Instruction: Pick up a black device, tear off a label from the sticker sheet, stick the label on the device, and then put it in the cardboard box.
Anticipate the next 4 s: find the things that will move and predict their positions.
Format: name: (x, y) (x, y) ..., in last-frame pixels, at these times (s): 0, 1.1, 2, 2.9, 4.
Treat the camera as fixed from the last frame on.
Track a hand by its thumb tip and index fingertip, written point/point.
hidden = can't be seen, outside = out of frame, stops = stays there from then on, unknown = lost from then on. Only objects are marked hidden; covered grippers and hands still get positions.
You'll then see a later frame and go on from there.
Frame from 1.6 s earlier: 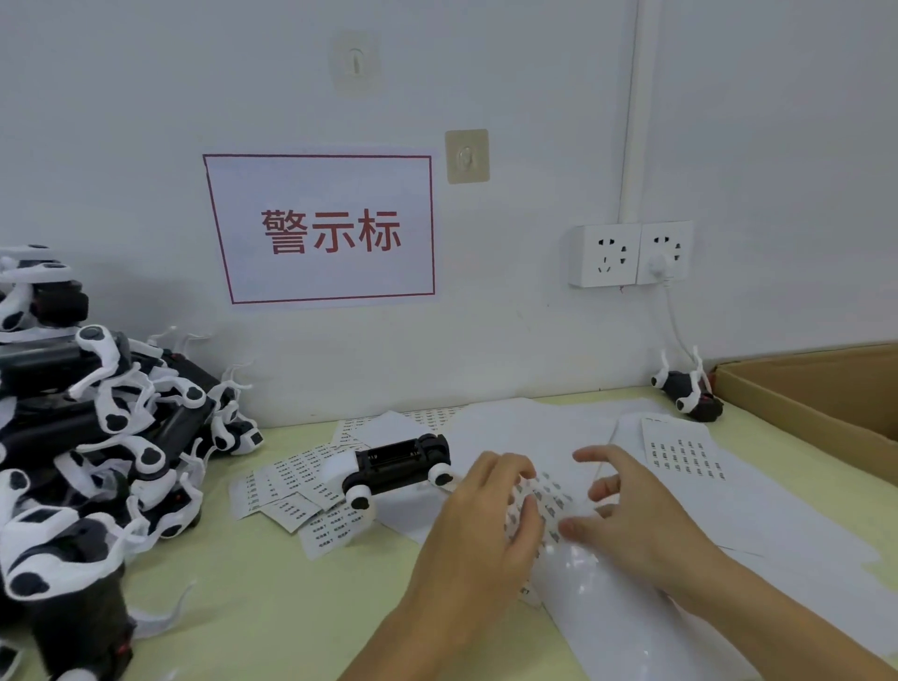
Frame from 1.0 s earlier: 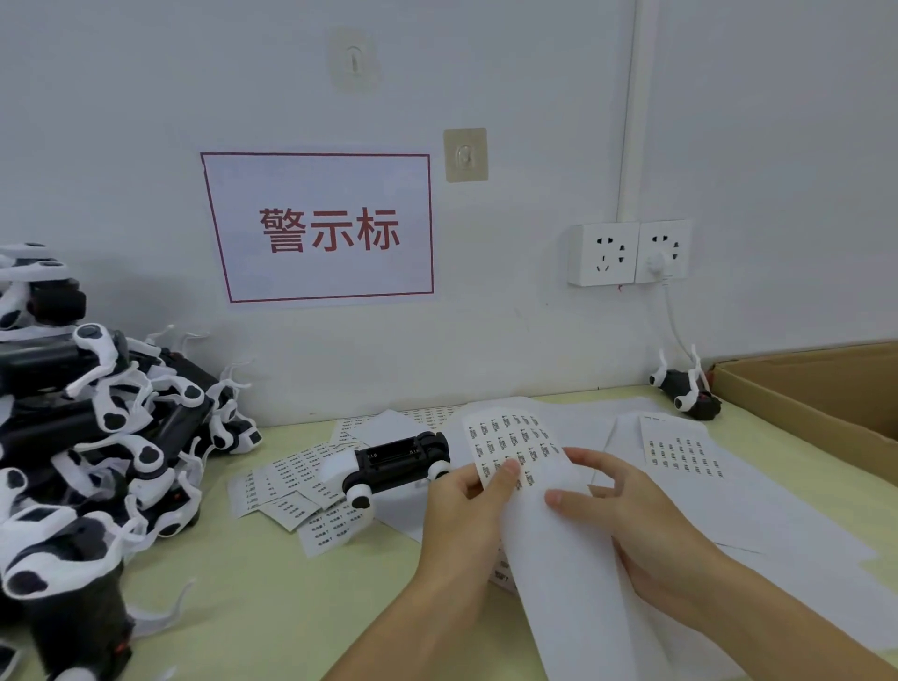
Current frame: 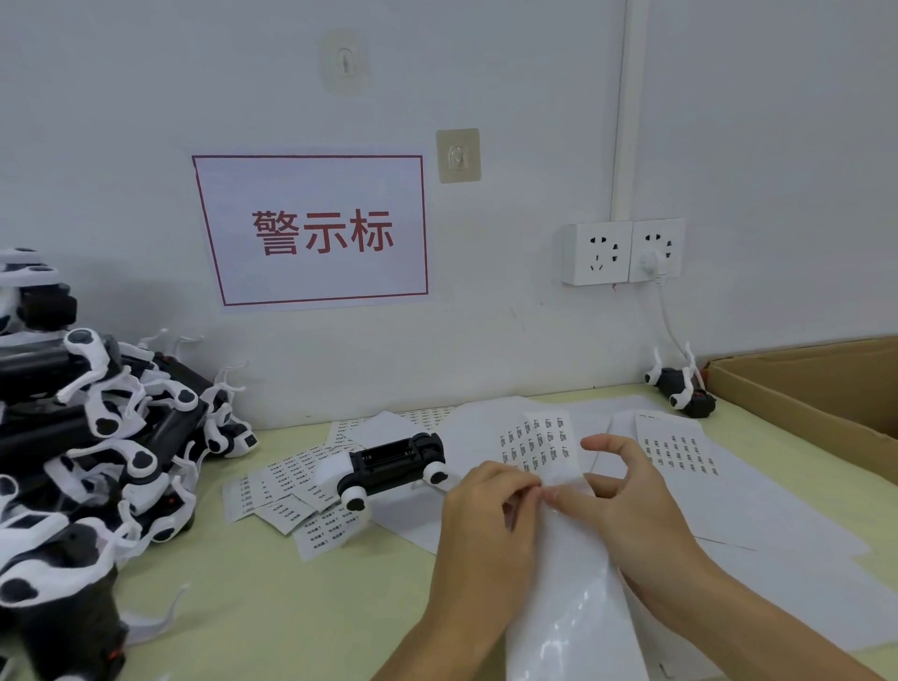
long white sticker sheet: (565, 559) (564, 559) (569, 542) (590, 555) (625, 567)
left hand: (532, 483)/(546, 484) (534, 485)/(553, 491) (518, 472)/(495, 451) (547, 479)/(558, 481) (503, 468)/(518, 476)
right hand: (541, 495)/(573, 443) (542, 488)/(577, 441) (554, 479)/(537, 482) (552, 478)/(557, 509) (595, 499)/(641, 508)

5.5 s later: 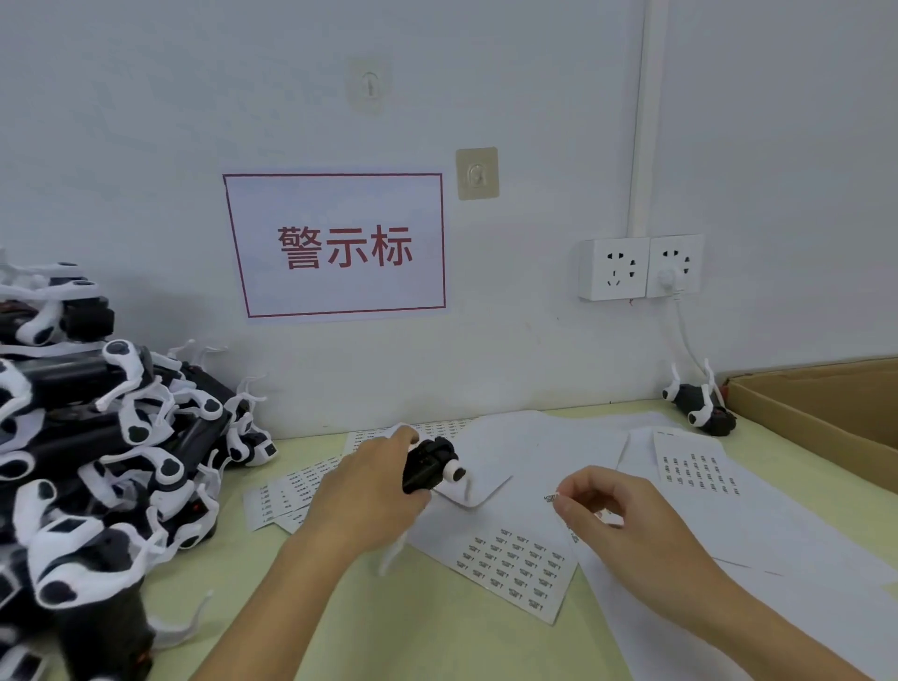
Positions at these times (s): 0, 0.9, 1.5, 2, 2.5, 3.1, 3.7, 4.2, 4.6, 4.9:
black robot dog device with white legs: (415, 469) (438, 458) (437, 457) (437, 453) (433, 447) (438, 451) (447, 465) (452, 466) (466, 453) (489, 390)
small white printed label: (550, 498) (471, 435) (467, 431) (461, 424) (455, 418) hidden hidden hidden (484, 443) (512, 388)
left hand: (425, 484)/(420, 440) (475, 457)/(469, 386) (477, 440)/(469, 384) (466, 437)/(468, 389) (462, 431)/(457, 377) (465, 425)/(462, 380) (477, 445)/(477, 400) (478, 441)/(481, 400) (482, 462)/(472, 394) (473, 423)/(463, 412)
right hand: (552, 497)/(553, 512) (470, 422)/(474, 436) (473, 422)/(472, 434) (470, 432)/(474, 434) (455, 403)/(476, 366) (471, 421)/(456, 403) (459, 412)/(444, 409) (468, 412)/(449, 405) (483, 401)/(472, 404) (525, 361)/(510, 368)

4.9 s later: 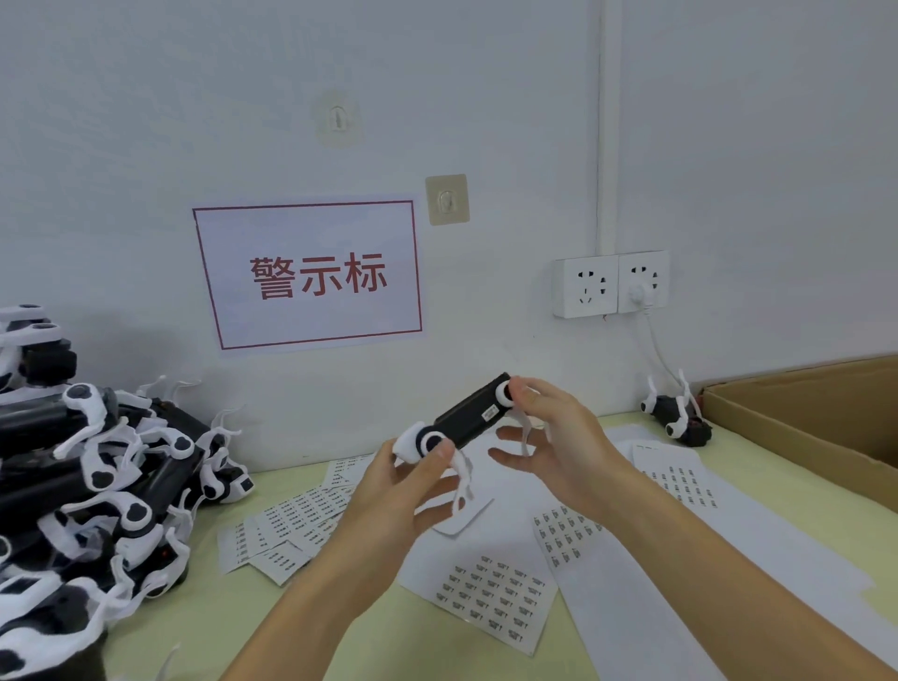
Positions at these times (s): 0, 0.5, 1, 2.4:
black robot dog device with white legs: (466, 417) (665, 446) outside outside
small white printed label: (490, 413) (786, 435) outside hidden
left hand: (450, 451)/(442, 438) (665, 445)/(628, 421) (897, 487)/outside (861, 501)/(858, 520)
right hand: (502, 384)/(488, 392) (653, 451)/(630, 441) outside outside

